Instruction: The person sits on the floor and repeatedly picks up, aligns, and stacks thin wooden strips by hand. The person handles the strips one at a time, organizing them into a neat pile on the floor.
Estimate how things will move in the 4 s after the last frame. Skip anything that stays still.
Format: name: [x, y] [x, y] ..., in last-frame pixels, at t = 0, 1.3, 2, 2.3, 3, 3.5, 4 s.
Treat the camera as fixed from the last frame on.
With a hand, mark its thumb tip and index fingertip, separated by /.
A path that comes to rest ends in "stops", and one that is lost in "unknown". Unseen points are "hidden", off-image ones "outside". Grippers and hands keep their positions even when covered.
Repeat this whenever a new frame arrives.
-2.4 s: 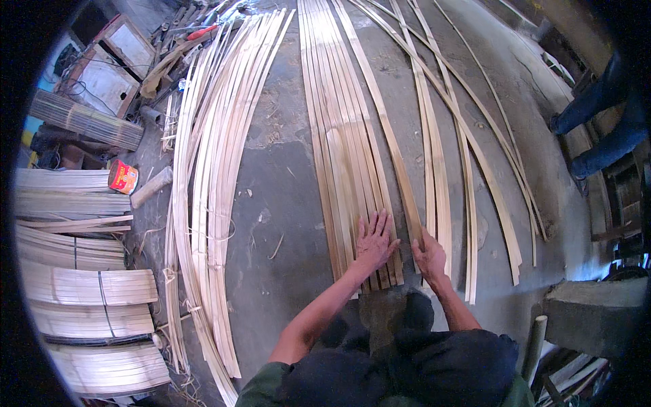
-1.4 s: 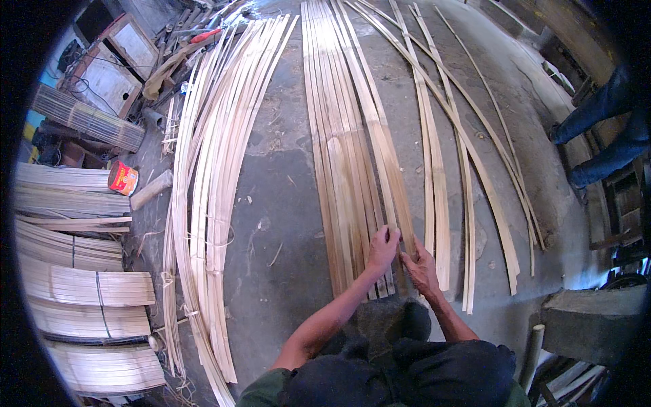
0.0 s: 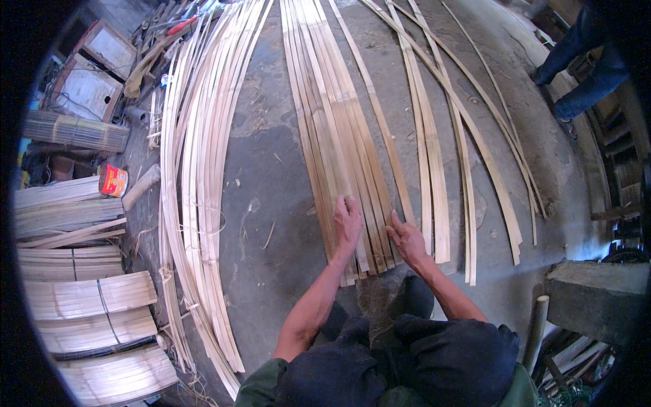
long thin bamboo strip: [328, 108] [398, 95] stops
long thin bamboo strip: [380, 116] [380, 116] [364, 96] [365, 101] [368, 108] stops
left hand: [350, 197]/[351, 205] [393, 228]/[387, 204] [392, 228]/[391, 205] [390, 228]/[390, 206] [392, 226]/[392, 205] [395, 229]/[394, 206] [397, 232]/[399, 213]
right hand: [389, 230]/[393, 212] [408, 228]/[415, 214] [403, 226]/[408, 205] [399, 230]/[404, 210] [397, 230]/[401, 212] [430, 213]/[435, 198] [437, 210]/[441, 201]

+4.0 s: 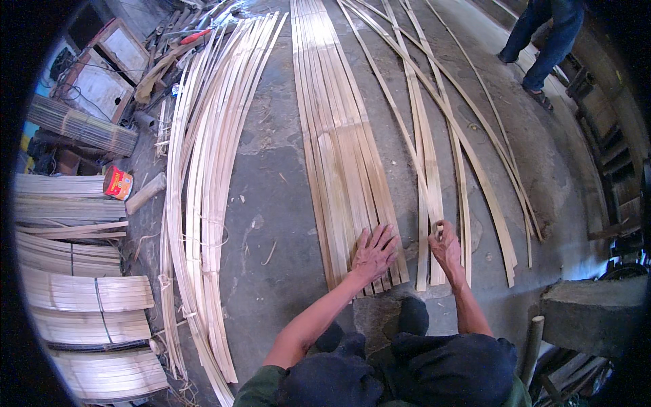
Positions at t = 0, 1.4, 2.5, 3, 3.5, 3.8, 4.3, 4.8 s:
long thin bamboo strip: [402, 125] [378, 124] [369, 128] [368, 120] [373, 124] [373, 124] [368, 123] [382, 128]
long thin bamboo strip: [368, 128] [363, 129] [338, 128] [339, 126] [292, 139] [292, 137] [288, 139] [302, 136]
left hand: [396, 254]/[399, 235] [396, 225]/[395, 225] [362, 223]/[364, 229] [368, 211]/[368, 206] [310, 223]/[311, 218] [313, 226]/[308, 218] [313, 229]/[303, 221] [321, 229]/[309, 220]
right hand: [436, 234]/[440, 225] [412, 249]/[421, 232] [403, 247]/[410, 232] [390, 249]/[394, 230] [338, 289]/[334, 274] [343, 286]/[337, 276] [392, 247]/[397, 230] [402, 242]/[406, 232]

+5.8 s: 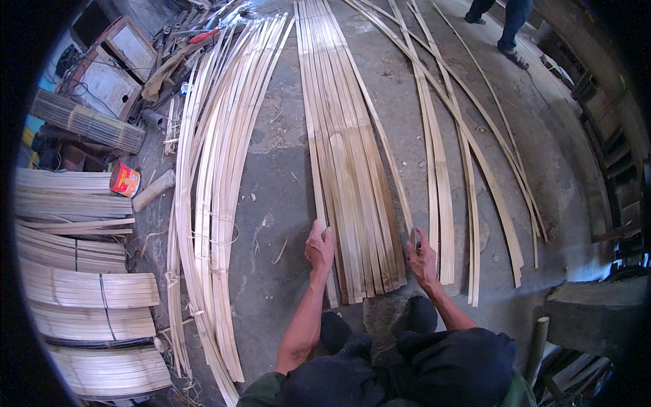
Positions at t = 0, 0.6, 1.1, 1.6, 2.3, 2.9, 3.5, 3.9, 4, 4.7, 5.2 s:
long thin bamboo strip: [381, 130] [380, 130] [360, 135] [314, 134] [305, 139] [306, 147] [307, 147] [305, 144] [304, 144] [303, 141] [308, 169]
long thin bamboo strip: [310, 136] [316, 134] [311, 138] [290, 133] [295, 139] [295, 149] [297, 149] [297, 145] [295, 145] [296, 142] [301, 169]
left hand: [328, 229]/[318, 220] [330, 228]/[320, 220] [324, 227]/[315, 218] [307, 220]/[297, 212] [316, 230]/[306, 223] [324, 231]/[316, 221] [323, 229]/[313, 221] [324, 232]/[311, 221] [321, 232]/[310, 220] [324, 233]/[312, 220] [326, 234]/[318, 216]
right hand: [411, 242]/[416, 229] [405, 247]/[409, 229] [382, 255]/[386, 235] [340, 254]/[342, 235] [329, 268]/[336, 249] [333, 275]/[338, 248] [338, 275]/[341, 248] [340, 275]/[340, 248] [340, 275]/[339, 248] [338, 275]/[337, 249] [341, 269]/[338, 247]

